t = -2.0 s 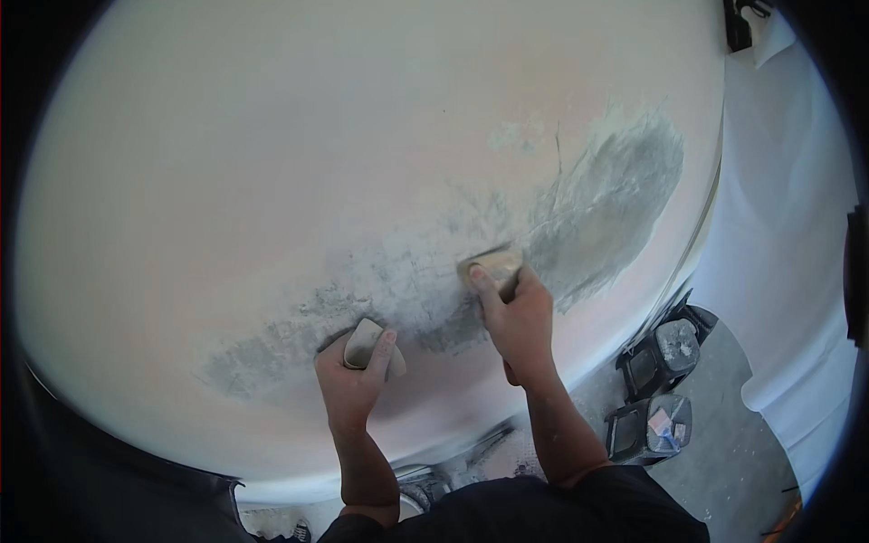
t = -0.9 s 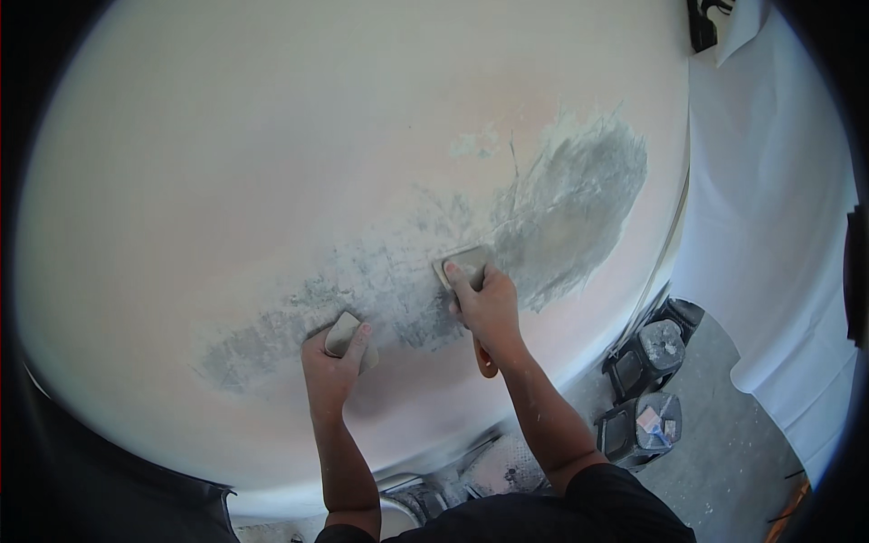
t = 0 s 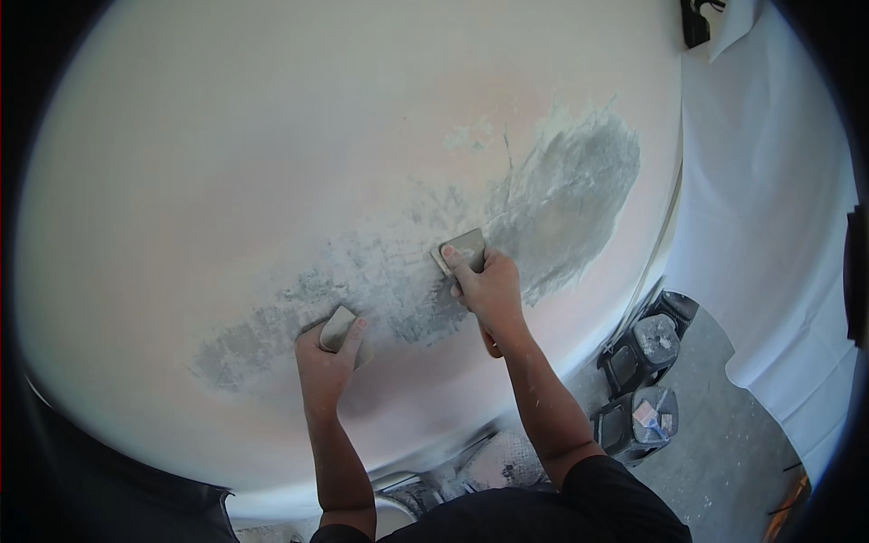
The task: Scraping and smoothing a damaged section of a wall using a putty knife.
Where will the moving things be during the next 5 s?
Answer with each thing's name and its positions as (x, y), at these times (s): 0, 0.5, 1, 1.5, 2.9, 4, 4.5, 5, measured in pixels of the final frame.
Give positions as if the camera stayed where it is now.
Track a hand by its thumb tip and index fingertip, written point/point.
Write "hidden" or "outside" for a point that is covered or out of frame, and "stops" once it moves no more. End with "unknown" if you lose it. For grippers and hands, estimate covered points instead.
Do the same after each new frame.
putty knife with orange handle: (468, 263) (457, 257) (460, 272) (454, 269) (445, 296) hidden hidden hidden
folded sandpaper pad: (341, 333) (340, 334) (342, 335) (341, 334) (341, 331) (455, 313) (448, 316) (452, 448)
left hand: (362, 324)/(356, 336) (357, 325)/(351, 336) (363, 325)/(357, 337) (361, 324)/(354, 336) (362, 327)/(353, 340) (458, 310)/(406, 273) (453, 320)/(403, 287) (463, 442)/(434, 432)
right hand: (448, 250)/(461, 271) (432, 244)/(445, 264) (436, 259)/(453, 280) (430, 258)/(445, 278) (426, 280)/(435, 292) (600, 473)/(604, 475) (591, 463)/(596, 457) (621, 486)/(611, 479)

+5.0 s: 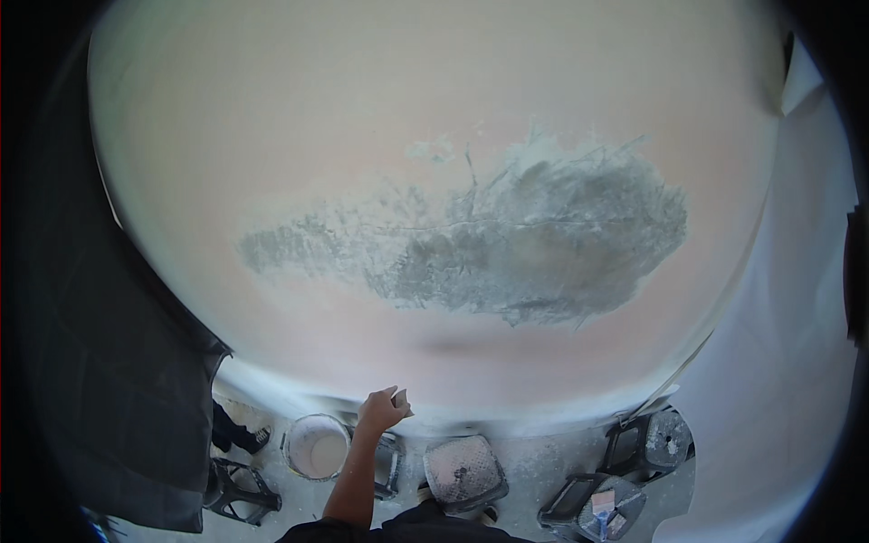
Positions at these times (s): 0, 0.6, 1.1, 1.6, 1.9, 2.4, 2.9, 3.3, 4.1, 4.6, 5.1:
putty knife with orange handle: hidden (483, 289) (450, 248) (469, 243) (462, 236) (443, 239) (459, 346) (526, 463) (504, 455) (604, 442) (606, 458)
folded sandpaper pad: (401, 402) (406, 401) (372, 381) (372, 266) (372, 270) (368, 266) (371, 274) (403, 391) (468, 420) (533, 434) (555, 478)
left hand: (409, 402)/(397, 382) (410, 402)/(404, 392) (379, 383)/(374, 378) (384, 265)/(382, 274) (385, 268)/(383, 274) (383, 265)/(382, 270) (378, 270)/(377, 278) (409, 386)/(404, 395) (480, 427)/(476, 421) (534, 430)/(540, 424) (562, 473)/(558, 474)
right hand: outside/(534, 540) (460, 292)/(484, 290) (428, 248)/(456, 247) (442, 243)/(473, 240) (435, 241)/(465, 232) (431, 240)/(457, 234) (435, 346)/(458, 347) (512, 450)/(520, 459) (489, 458)/(505, 457) (598, 437)/(594, 426) (603, 460)/(613, 459)

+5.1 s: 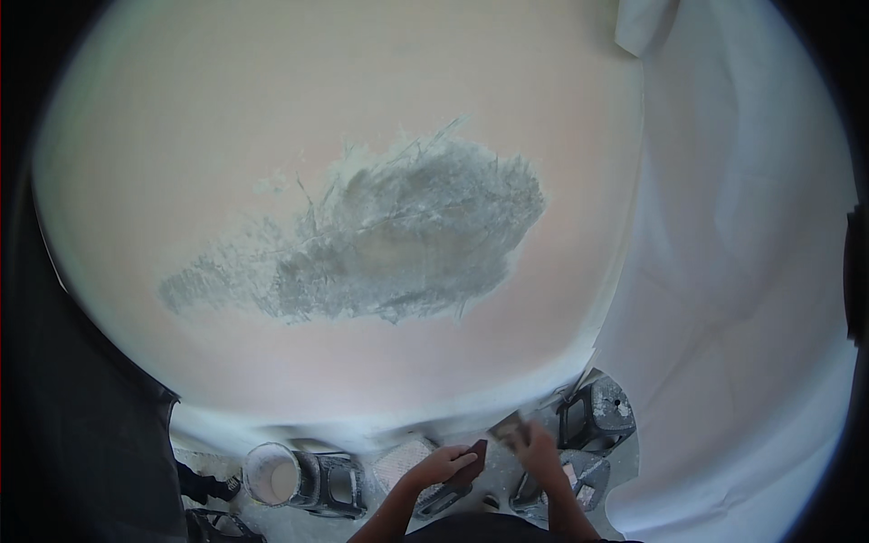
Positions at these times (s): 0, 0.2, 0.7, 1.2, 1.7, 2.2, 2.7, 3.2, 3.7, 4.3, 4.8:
putty knife with orange handle: (515, 434) (537, 431) (525, 436) (495, 384) (455, 373) (459, 340) (475, 206) (463, 189) (459, 191) (451, 184) (449, 180)
folded sandpaper pad: (470, 463) (440, 466) (433, 487) (419, 418) (428, 392) (425, 382) (431, 382) (432, 384) (431, 394) (424, 392) (418, 392)
left hand: (473, 456)/(474, 459) (443, 457)/(453, 460) (431, 474)/(442, 475) (413, 404)/(424, 407) (423, 380)/(433, 383) (420, 369)/(430, 370) (425, 369)/(434, 370) (429, 373)/(437, 372) (426, 384)/(435, 382) (421, 380)/(428, 381) (416, 381)/(424, 381)
right hand: (510, 437)/(523, 434) (523, 433)/(535, 427) (512, 442)/(518, 430) (467, 399)/(466, 387) (457, 389)/(469, 395) (464, 361)/(473, 358) (493, 243)/(485, 207) (477, 220)/(469, 185) (467, 217)/(464, 183) (457, 212)/(459, 179) (454, 209)/(458, 174)

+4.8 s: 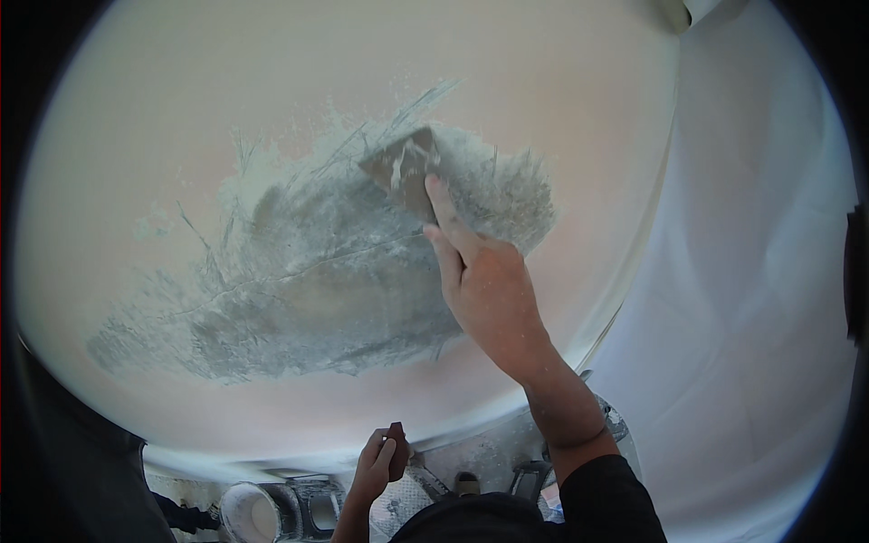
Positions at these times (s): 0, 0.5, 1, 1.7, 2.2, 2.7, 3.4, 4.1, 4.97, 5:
putty knife with orange handle: (420, 187) (419, 194) (419, 191) (410, 193) (403, 184) (399, 175) (401, 166) (396, 166) (404, 164) (404, 164)
folded sandpaper pad: (396, 451) (399, 453) (397, 448) (383, 466) (372, 481) (366, 495) (369, 532) outside outside outside
left hand: (392, 438)/(401, 436) (395, 441)/(404, 440) (390, 437)/(399, 435) (377, 455)/(386, 453) (367, 470)/(377, 468) (361, 483)/(370, 482) (363, 522)/(373, 518) outside (334, 535)/(344, 533) (333, 534)/(344, 532)
right hand: (429, 236)/(433, 177) (430, 241)/(436, 182) (428, 238)/(438, 181) (411, 239)/(429, 186) (395, 232)/(419, 183) (389, 224)/(414, 181) (397, 206)/(414, 175) (389, 206)/(411, 172) (394, 203)/(415, 167) (394, 203)/(415, 167)

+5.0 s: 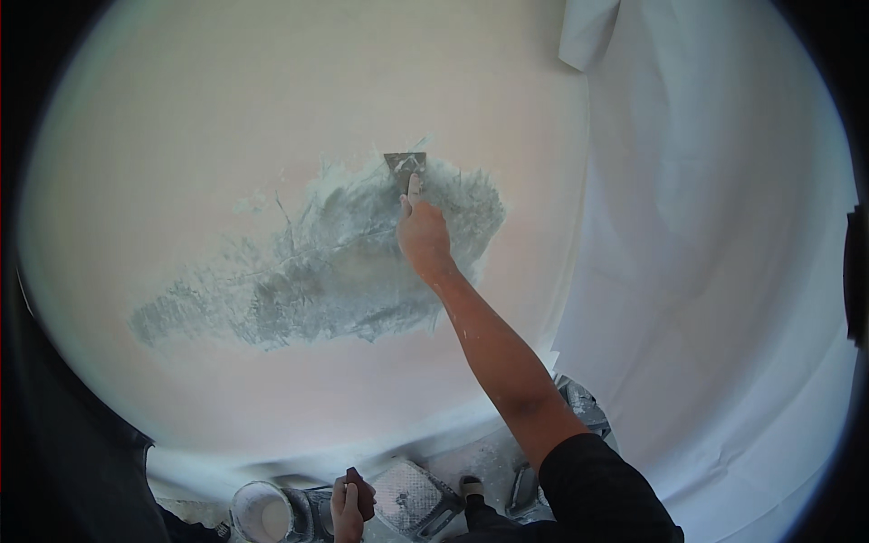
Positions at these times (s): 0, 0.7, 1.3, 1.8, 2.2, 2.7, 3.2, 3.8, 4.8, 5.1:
folded sandpaper pad: (360, 494) (361, 493) (280, 385) (380, 484) (338, 464) (353, 477) (341, 493) (338, 494) (331, 498) (338, 497)
left hand: (349, 481)/(358, 482) (353, 481)/(361, 481) (261, 374)/(279, 362) (368, 471)/(373, 473) (327, 455)/(336, 456) (341, 466)/(349, 467) (329, 482)/(337, 482) stops

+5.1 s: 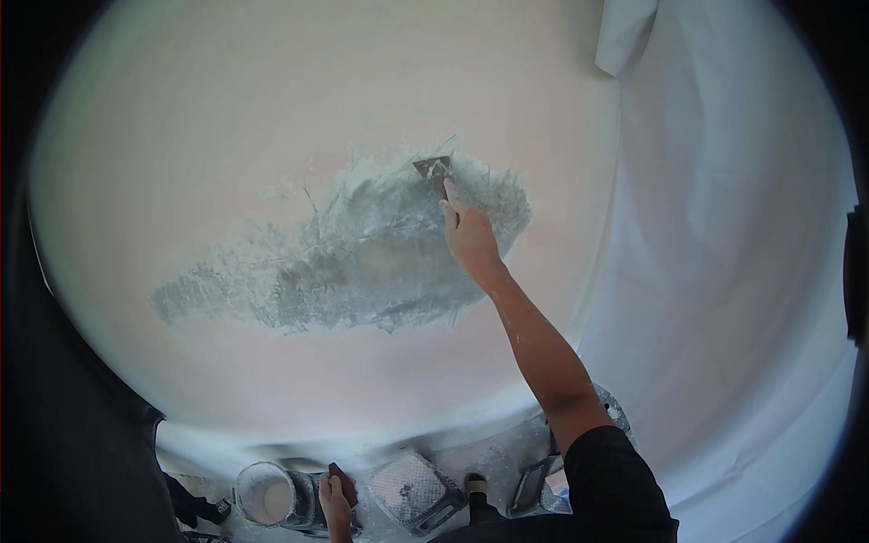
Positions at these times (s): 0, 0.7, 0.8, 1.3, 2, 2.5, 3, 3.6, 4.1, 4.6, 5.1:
putty knife with orange handle: (439, 178) (439, 188) (448, 177) (437, 185) (447, 234) (462, 281) (520, 286) (516, 291) (478, 223) (457, 175) (461, 189)
folded sandpaper pad: (344, 485) (340, 492) (338, 496) (347, 443) (373, 356) (383, 335) (406, 316) (405, 338) (349, 383) (362, 150) (386, 136)
left hand: (333, 474)/(341, 476) (328, 482)/(335, 482) (328, 485)/(333, 484) (339, 432)/(345, 432) (366, 345)/(371, 345) (394, 329)/(386, 321) (415, 310)/(406, 297) (402, 339)/(401, 320) (351, 380)/(333, 356) (351, 172)/(381, 140) (390, 157)/(413, 140)
right hand: (447, 201)/(451, 181) (444, 211)/(448, 190) (451, 205)/(456, 183) (445, 213)/(448, 186) (459, 259)/(456, 231) (474, 302)/(469, 278) (527, 305)/(527, 284) (523, 317)/(522, 288) (490, 256)/(487, 214) (479, 195)/(461, 156) (445, 206)/(450, 163)

